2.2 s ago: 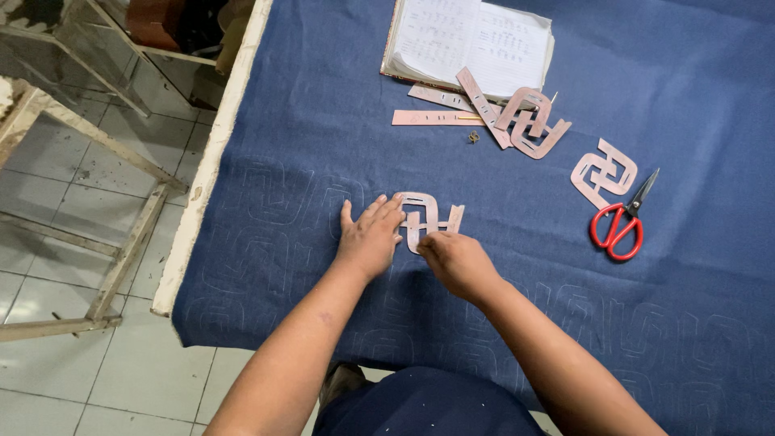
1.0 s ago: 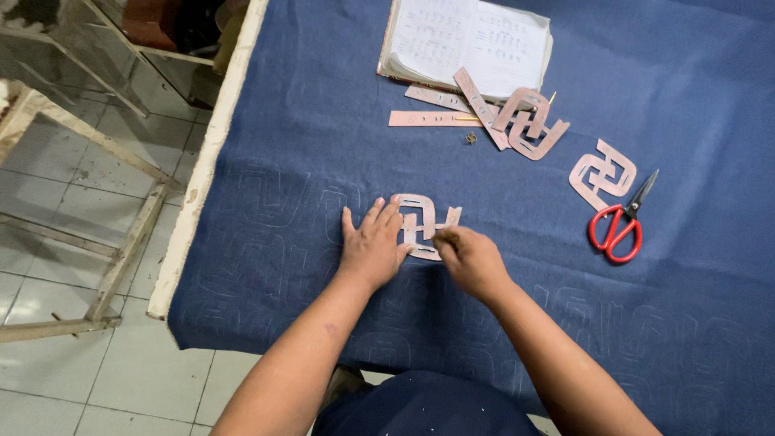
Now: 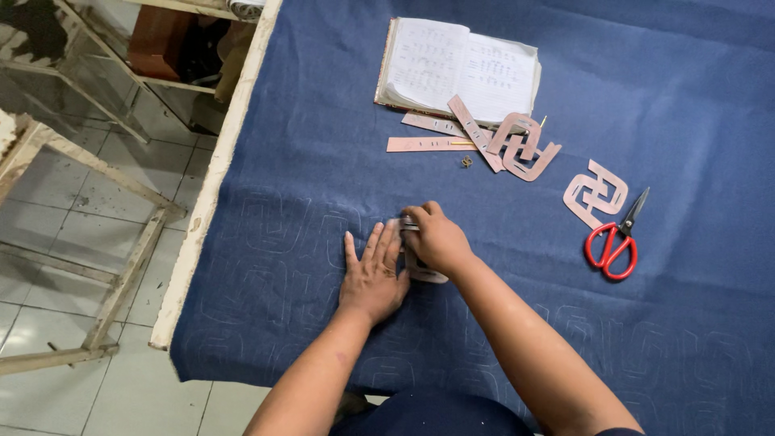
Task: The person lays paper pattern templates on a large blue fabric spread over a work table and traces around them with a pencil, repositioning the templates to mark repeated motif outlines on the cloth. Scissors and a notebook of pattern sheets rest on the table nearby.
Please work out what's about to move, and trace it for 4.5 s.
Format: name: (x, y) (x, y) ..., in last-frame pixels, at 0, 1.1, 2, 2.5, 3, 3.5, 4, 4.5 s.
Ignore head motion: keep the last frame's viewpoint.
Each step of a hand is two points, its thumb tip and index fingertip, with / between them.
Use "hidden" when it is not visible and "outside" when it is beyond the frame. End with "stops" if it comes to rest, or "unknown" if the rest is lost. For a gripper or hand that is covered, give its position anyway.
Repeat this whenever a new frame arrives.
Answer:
pink interlocking-link paper template: (418, 252) (493, 265) (488, 265) (497, 262) (487, 264) stops
thin yellow pencil: (411, 226) hidden hidden hidden hidden (540, 273) hidden hidden
left hand: (409, 272)/(398, 227) (454, 288)/(454, 271) (438, 291)/(441, 273) unknown
right hand: (411, 237)/(408, 212) (520, 281)/(527, 279) (526, 285)/(530, 253) (515, 294)/(518, 255) (520, 285)/(523, 255) (525, 282)/(528, 249) (525, 277)/(526, 243) (525, 276)/(526, 241)

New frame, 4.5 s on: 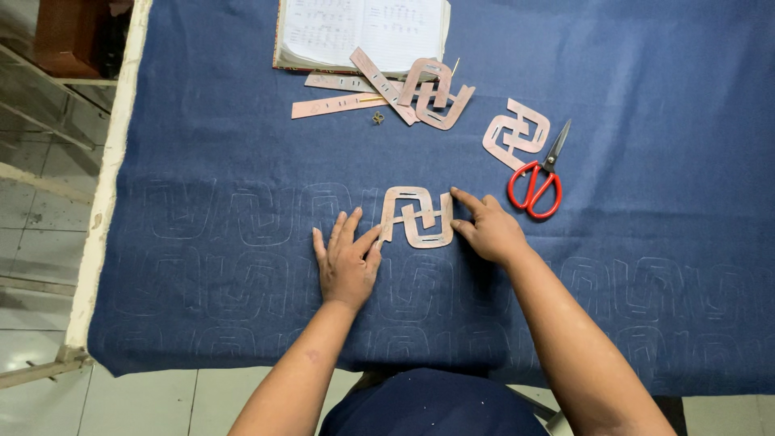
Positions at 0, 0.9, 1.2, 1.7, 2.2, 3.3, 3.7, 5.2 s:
thin yellow pencil: hidden hidden hidden (462, 198) hidden (399, 178) (425, 181) (434, 222)
left hand: (379, 245)/(380, 229) (380, 245)/(380, 229) (378, 245)/(379, 230) (429, 254)/(427, 226) (431, 256)/(419, 224) (441, 256)/(428, 225) (438, 257)/(429, 224) (406, 240)/(408, 219)
right hand: (455, 225)/(454, 190) (455, 225)/(454, 190) (455, 225)/(454, 191) (449, 205)/(455, 184) (378, 222)/(380, 222) (398, 180)/(396, 181) (422, 182)/(421, 181) (437, 225)/(434, 221)

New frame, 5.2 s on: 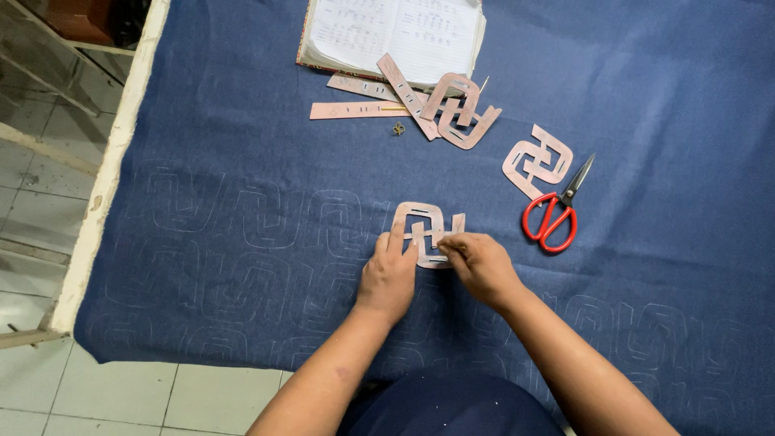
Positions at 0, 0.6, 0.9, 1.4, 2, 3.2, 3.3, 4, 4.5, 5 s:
thin yellow pencil: (442, 245) (440, 222) (422, 210) (417, 233) (406, 259) (450, 228) (447, 230) (422, 221) (436, 221) (435, 244)
left hand: (411, 260)/(415, 239) (392, 244)/(402, 230) (387, 243)/(399, 236) (392, 249)/(398, 239) (392, 251)/(399, 241) (394, 250)/(400, 230) (398, 251)/(401, 225) (422, 253)/(401, 236) (425, 251)/(418, 228) (425, 262)/(420, 232)
right hand: (445, 248)/(442, 244) (440, 224)/(440, 220) (423, 212)/(420, 208) (416, 240)/(413, 234) (412, 265)/(406, 259) (453, 233)/(448, 229) (454, 235)/(448, 228) (422, 226)/(420, 223) (435, 227)/(433, 222) (440, 253)/(435, 246)

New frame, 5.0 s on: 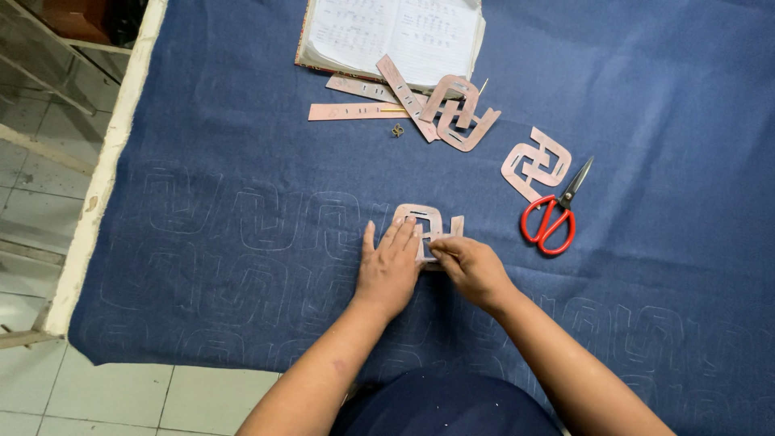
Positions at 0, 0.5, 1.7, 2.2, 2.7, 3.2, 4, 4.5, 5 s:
thin yellow pencil: (434, 246) (458, 233) (465, 242) (456, 269) (456, 267) (414, 237) (432, 265) (437, 212) (414, 209)
left hand: (423, 263)/(418, 233) (421, 260)/(433, 236) (421, 263)/(428, 238) (420, 263)/(416, 245) (395, 250)/(414, 242) (397, 249)/(411, 224) (416, 261)/(413, 246) stops
right hand: (438, 255)/(433, 247) (457, 239)/(456, 233) (462, 246)/(462, 242) (453, 274)/(455, 269) (452, 272)/(453, 265) (418, 248)/(415, 241) (439, 269)/(438, 261) (441, 216)/(437, 213) (420, 210)/(419, 205)

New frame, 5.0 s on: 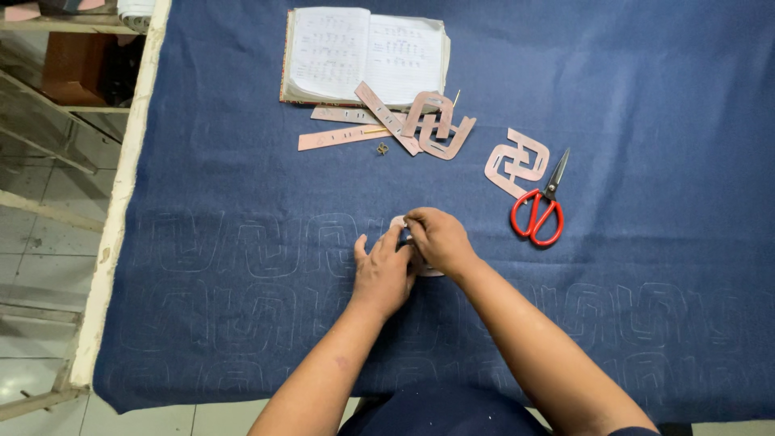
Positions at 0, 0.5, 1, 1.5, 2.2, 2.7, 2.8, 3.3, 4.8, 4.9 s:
pink interlocking-link paper template: (414, 245) (426, 246) (419, 247) (485, 250) (502, 241) (497, 245) stops
pink interlocking-link paper template: (517, 162) (517, 162) (516, 98) stops
red-handled scissors: (542, 205) (546, 200) (544, 112) stops
thin yellow pencil: (408, 219) hidden hidden hidden (546, 256) (548, 272) (551, 275) (544, 242) stops
left hand: (415, 268)/(413, 250) (416, 270)/(416, 229) (408, 263)/(394, 221) (468, 270)/(465, 235) (485, 285)/(460, 236) (465, 269)/(462, 238) (464, 271)/(460, 238) (465, 275)/(459, 244) stops
right hand: (414, 219)/(413, 215) (505, 236)/(506, 216) (515, 160)/(515, 138) (511, 244)/(508, 243) (532, 257)/(537, 245) (533, 278)/(531, 262) (533, 279)/(530, 263) (531, 250)/(536, 220) (530, 251)/(530, 217) (530, 251)/(530, 217)

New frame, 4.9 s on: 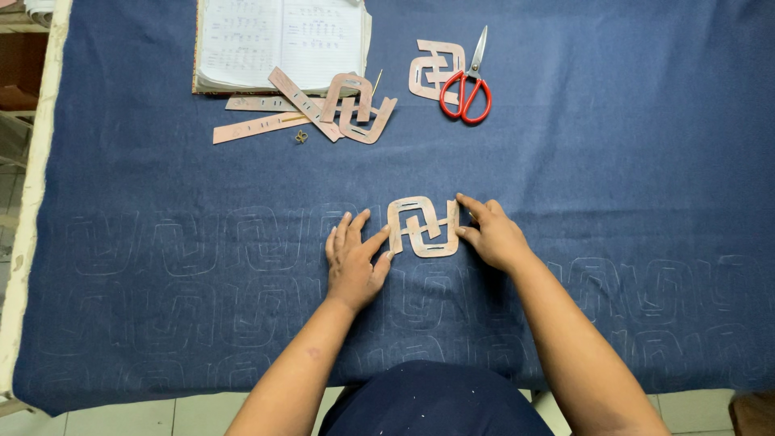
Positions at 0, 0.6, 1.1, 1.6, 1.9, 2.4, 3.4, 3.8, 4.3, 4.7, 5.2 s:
thin yellow pencil: (473, 219) (473, 220) (445, 228) (414, 238) (393, 244) (393, 198) (454, 215) (454, 232) (440, 237) (435, 223) (423, 199)
left hand: (389, 255)/(389, 229) (391, 256)/(388, 230) (407, 253)/(415, 240) (436, 277)/(431, 255) (438, 275)/(431, 259) (428, 258)/(422, 236) (415, 253)/(420, 234) (412, 254)/(419, 238) (394, 249)/(416, 240) (392, 248)/(399, 232) (396, 248)/(395, 237)
right hand: (459, 230)/(460, 195) (459, 231)/(459, 196) (460, 231)/(461, 196) (397, 230)/(396, 231) (392, 239)/(393, 239) (392, 199)/(393, 199) (451, 219)/(452, 215) (455, 235)/(451, 229) (444, 240)/(442, 235) (436, 227)/(437, 222) (424, 204)/(423, 199)

